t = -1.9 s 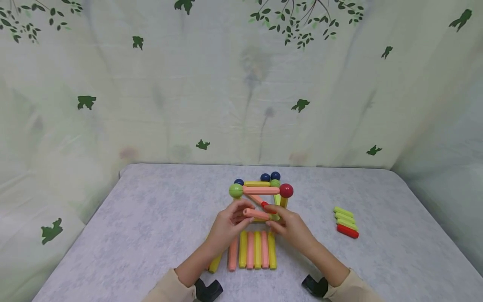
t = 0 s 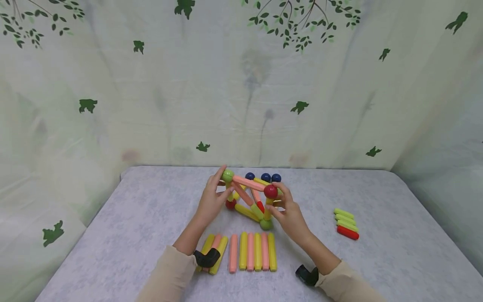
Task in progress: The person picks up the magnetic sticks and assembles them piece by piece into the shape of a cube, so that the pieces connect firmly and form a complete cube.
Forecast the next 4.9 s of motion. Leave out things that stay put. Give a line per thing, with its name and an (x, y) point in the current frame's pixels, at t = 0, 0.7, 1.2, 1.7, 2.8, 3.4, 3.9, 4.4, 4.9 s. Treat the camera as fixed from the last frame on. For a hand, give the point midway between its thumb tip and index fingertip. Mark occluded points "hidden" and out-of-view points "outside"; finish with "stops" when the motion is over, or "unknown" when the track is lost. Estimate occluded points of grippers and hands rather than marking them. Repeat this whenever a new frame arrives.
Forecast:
long pink magnetic stick: (243, 195) (243, 184) hidden hidden hidden hidden hidden hidden hidden
short lime green magnetic stick: (257, 212) (247, 206) hidden hidden hidden hidden hidden hidden hidden
long yellow magnetic stick: (272, 253) (272, 253) (272, 253) (272, 253) (272, 253) (274, 228) (263, 192) stops
dark blue magnetic ball: (266, 178) (266, 178) (266, 178) (266, 178) (266, 178) (266, 178) (266, 178) (266, 178) (293, 185)
left hand: (223, 177) (230, 163) (250, 192) (243, 188) (237, 187) (237, 188) (237, 188) (250, 190) (247, 190)
right hand: (262, 195) (248, 195) (267, 198) (271, 211) (263, 233) (262, 225) (255, 193) (256, 189) (284, 177)

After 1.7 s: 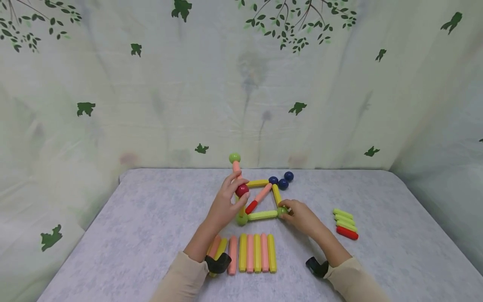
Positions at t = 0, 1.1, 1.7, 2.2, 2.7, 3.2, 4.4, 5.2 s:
long yellow magnetic stick: (272, 253) (272, 253) (273, 229) (262, 193) stops
right hand: (271, 211) (262, 234) (261, 226) (254, 194) (255, 190) (283, 178) (280, 188) (259, 237)

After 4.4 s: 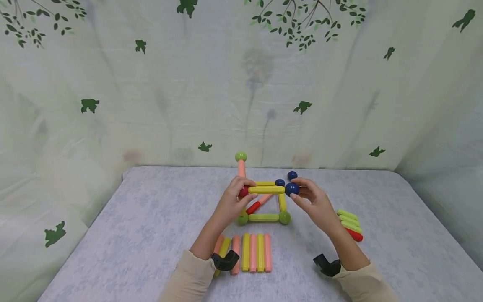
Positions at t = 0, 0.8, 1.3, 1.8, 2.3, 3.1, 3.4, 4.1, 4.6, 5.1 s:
long pink magnetic stick: (268, 253) (268, 253) (278, 259) (290, 210) (288, 206) stops
long yellow magnetic stick: (211, 249) (211, 249) (211, 249) (211, 249) (211, 249) (211, 249) (211, 249) (209, 239) (235, 217) (255, 215)
short red magnetic stick: (355, 235) (355, 235) (355, 235) (355, 235) (355, 235) (355, 235) (355, 235) (338, 229) (292, 220) (276, 216)
left hand: (249, 191) (250, 191) (249, 191) (249, 191) (249, 191) (228, 194) (209, 225) (207, 228) (226, 214) (243, 214)
right hand: (284, 188) (263, 237) (263, 249) (281, 206) (279, 202) (306, 202) (328, 223) (324, 228) (277, 219) (265, 217)

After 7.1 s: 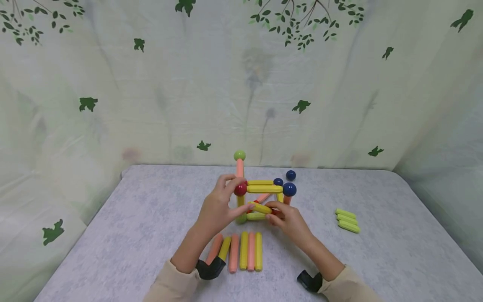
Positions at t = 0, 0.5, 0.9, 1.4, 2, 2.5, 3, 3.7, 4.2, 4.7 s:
magnetic stick and ball cube frame: (261, 194) (261, 193) (261, 193) (262, 193) (262, 185) (265, 186) (266, 185) (260, 184) stops
long yellow magnetic stick: (265, 189) (265, 189) (265, 189) (264, 188) (254, 179) (254, 177) (247, 173) (240, 165) stops
dark blue magnetic ball: (289, 190) (289, 190) (289, 190) (288, 191) (272, 193) (266, 193) (259, 192) (240, 186) stops
long pink magnetic stick: (287, 200) (287, 200) (286, 203) (285, 207) (270, 210) (264, 208) (259, 210) (241, 203) stops
long yellow magnetic stick: (261, 208) (258, 201) (259, 200) (256, 198) (250, 186) (249, 187) hidden hidden hidden hidden
short red magnetic stick: (276, 213) (274, 208) (274, 209) (274, 210) (261, 206) (257, 205) (253, 201) hidden hidden hidden
long yellow magnetic stick: (258, 252) (258, 252) (258, 252) (258, 252) (258, 252) (258, 252) (258, 252) (258, 252) (259, 255) (269, 219)
left hand: (243, 196) (239, 192) (238, 190) (236, 187) (232, 165) (245, 176) (257, 191) (238, 185) stops
right hand: (258, 212) (256, 206) (263, 201) (275, 192) (261, 194) (274, 184) (282, 201) (267, 211) (253, 254) (260, 221)

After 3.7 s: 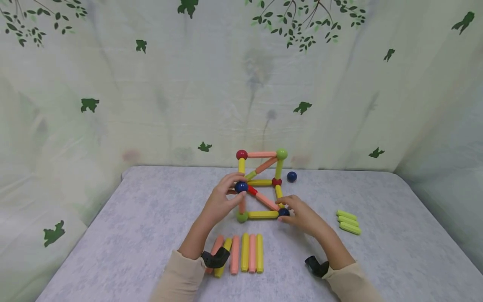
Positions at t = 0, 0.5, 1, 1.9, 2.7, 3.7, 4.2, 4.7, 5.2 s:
long yellow magnetic stick: (260, 253) (261, 256) (270, 220) (266, 188) stops
long pink magnetic stick: (253, 253) (253, 253) (253, 253) (253, 253) (253, 253) (253, 253) (253, 253) (253, 253) (263, 257)
left hand: (239, 187) (240, 186) (241, 186) (250, 188) stops
right hand: (268, 212) (254, 255) (262, 223) (260, 188) (282, 175) (282, 182) (282, 201) (245, 238) (248, 244)

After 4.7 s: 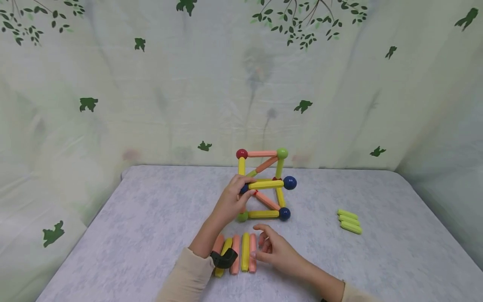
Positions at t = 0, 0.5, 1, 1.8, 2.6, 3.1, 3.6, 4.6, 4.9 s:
long pink magnetic stick: (253, 253) (263, 258) (289, 202) stops
long pink magnetic stick: (218, 245) (218, 245) (218, 245) (218, 245) (218, 245) (213, 256) (223, 227) (257, 209) (259, 208)
short lime green magnetic stick: (351, 227) (351, 227) (351, 227) (351, 227) (350, 229) (349, 230) (323, 221) (277, 211) (277, 211)
left hand: (249, 186) (249, 186) (249, 186) (248, 187) (220, 210) (215, 245) (220, 216) (246, 209) (249, 207)
right hand: (245, 238) (249, 244) (279, 196) (280, 191) (325, 210) (335, 229) (309, 219) (261, 211) (257, 210)

